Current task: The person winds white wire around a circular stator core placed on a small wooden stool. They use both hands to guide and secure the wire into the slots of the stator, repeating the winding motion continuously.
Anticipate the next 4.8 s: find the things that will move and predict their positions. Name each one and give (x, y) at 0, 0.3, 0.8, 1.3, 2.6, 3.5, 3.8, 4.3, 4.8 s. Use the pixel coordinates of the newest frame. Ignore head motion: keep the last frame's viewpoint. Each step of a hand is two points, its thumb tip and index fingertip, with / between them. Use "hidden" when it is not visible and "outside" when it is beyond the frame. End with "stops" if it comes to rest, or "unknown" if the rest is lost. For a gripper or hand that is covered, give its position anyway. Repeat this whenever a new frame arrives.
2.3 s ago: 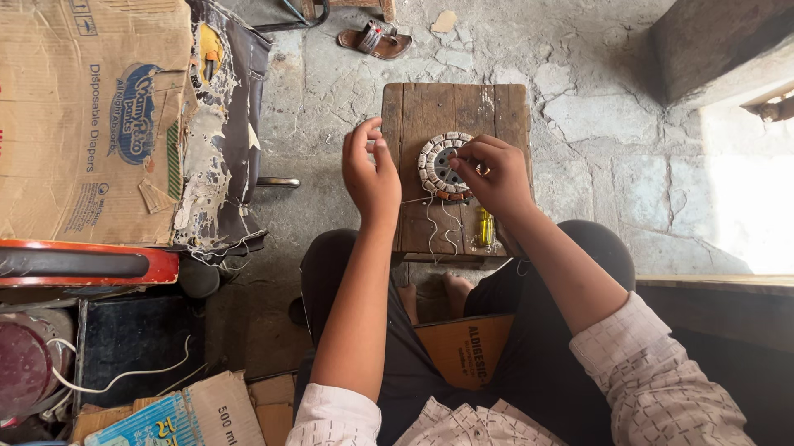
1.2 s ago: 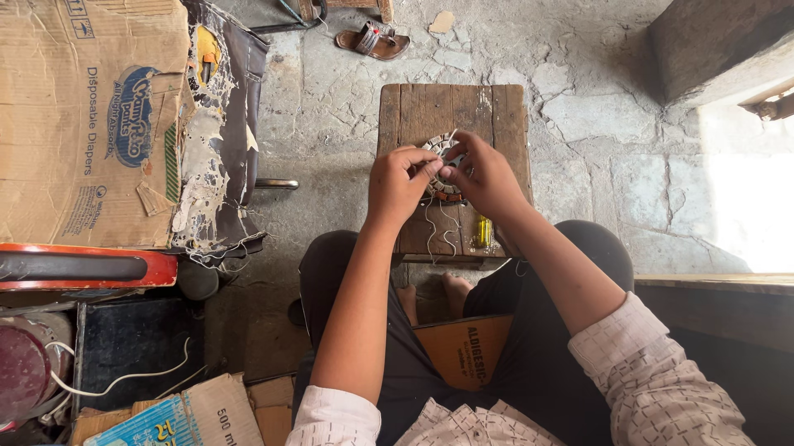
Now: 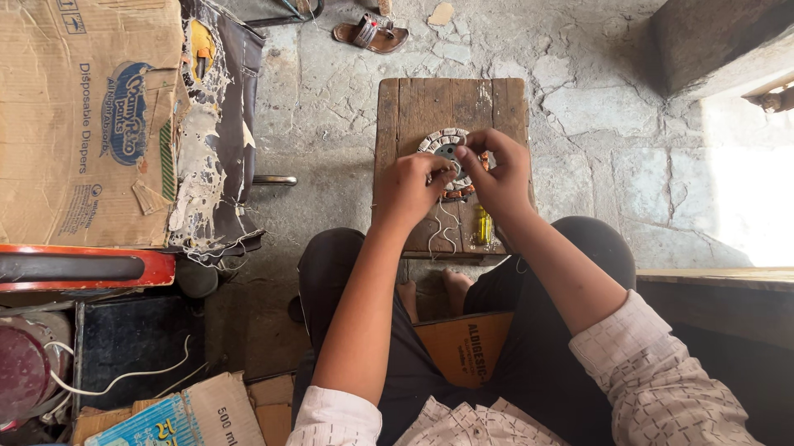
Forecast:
thin white wire: (444, 180) (438, 158) (442, 148) (443, 160) stops
left hand: (457, 174)/(450, 165) (445, 153)/(441, 150) (453, 155)/(449, 145) (447, 158)/(439, 133) (444, 154)/(433, 120) (439, 149)/(426, 118) (454, 154)/(441, 128) (444, 149)/(429, 117) (448, 154)/(439, 125)
right hand: (458, 149)/(467, 147) (440, 168)/(448, 147) (451, 162)/(453, 154) (456, 152)/(468, 132) (440, 183)/(445, 168) (439, 173)/(443, 164) (457, 152)/(460, 153) (437, 172)/(443, 165) (440, 173)/(445, 165)

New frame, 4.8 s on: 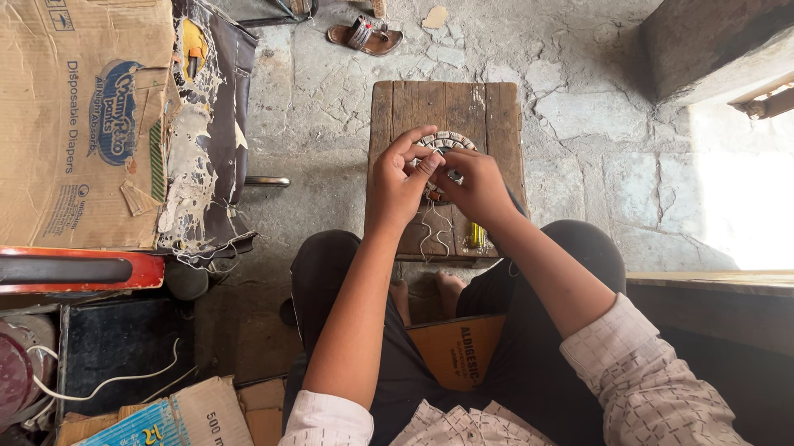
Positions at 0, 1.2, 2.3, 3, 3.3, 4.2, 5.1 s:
thin white wire: (434, 164) (453, 165) (468, 203) (478, 218) (487, 222) (469, 204) (448, 168)
left hand: (441, 157)/(432, 128) (454, 178)/(443, 139) (468, 201)/(463, 166) (462, 228)/(453, 184) (467, 239)/(470, 194) (474, 216)/(469, 176) (466, 177)/(455, 162)
right hand: (434, 176)/(438, 168) (465, 171)/(469, 167) (478, 234)/(474, 220) (489, 255)/(484, 245) (489, 258)/(481, 250) (465, 230)/(465, 222) (457, 157)/(456, 162)

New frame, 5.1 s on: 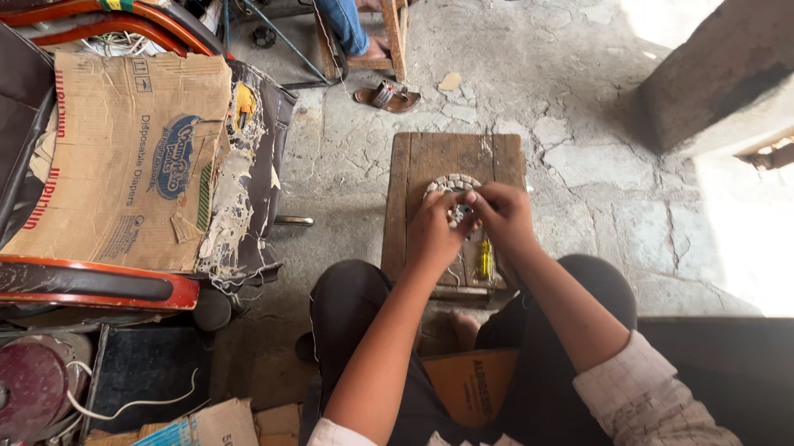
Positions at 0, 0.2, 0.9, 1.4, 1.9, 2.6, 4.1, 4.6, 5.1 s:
thin white wire: (460, 207) (462, 206) (454, 184) (386, 199) (91, 286) (441, 250) (447, 238) stops
left hand: (477, 214)/(467, 201) (479, 220)/(476, 211) (422, 178)/(426, 181) (313, 166)/(321, 170) (195, 245)/(129, 253) (439, 234)/(431, 234) (435, 226)/(437, 229) (443, 223)/(439, 225) (439, 225)/(444, 220)
right hand: (469, 197)/(468, 202) (472, 198)/(467, 203) (499, 184)/(488, 189) (464, 213)/(460, 203) (450, 218)/(447, 209) (457, 218)/(452, 211) (452, 225)/(451, 213) (450, 232)/(448, 218) (452, 228)/(455, 225)

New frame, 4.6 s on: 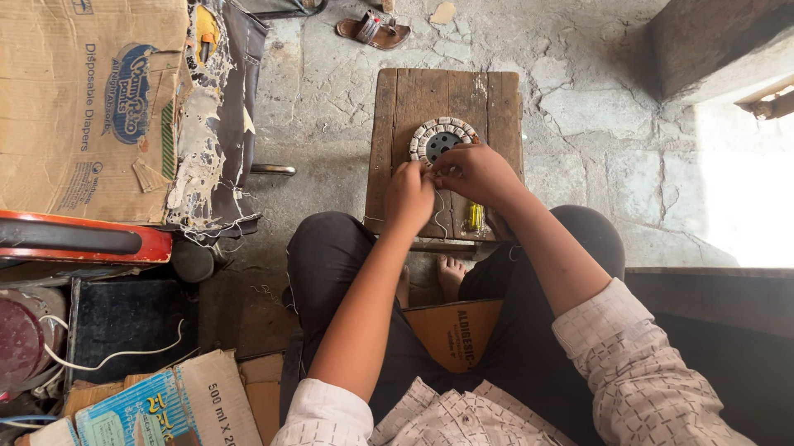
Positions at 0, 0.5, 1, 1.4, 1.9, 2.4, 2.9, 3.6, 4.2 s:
thin white wire: (435, 188) (432, 183) (436, 179) (431, 151) (417, 134) (475, 148) (411, 138) (413, 142) (457, 145)
left hand: (431, 173)/(426, 175) (427, 175)/(432, 170) (438, 170)/(432, 167) (408, 148)/(411, 152) (396, 141)/(398, 144) (474, 177)/(467, 161) (396, 128)/(409, 139) (384, 123)/(394, 128) (395, 140)/(392, 126)
right hand: (438, 182)/(437, 168) (440, 178)/(444, 175) (442, 166)/(446, 163) (456, 164)/(453, 163) (515, 143)/(500, 133) (499, 135)/(486, 122) (454, 152)/(452, 134) (438, 166)/(443, 160) (471, 116)/(470, 120)

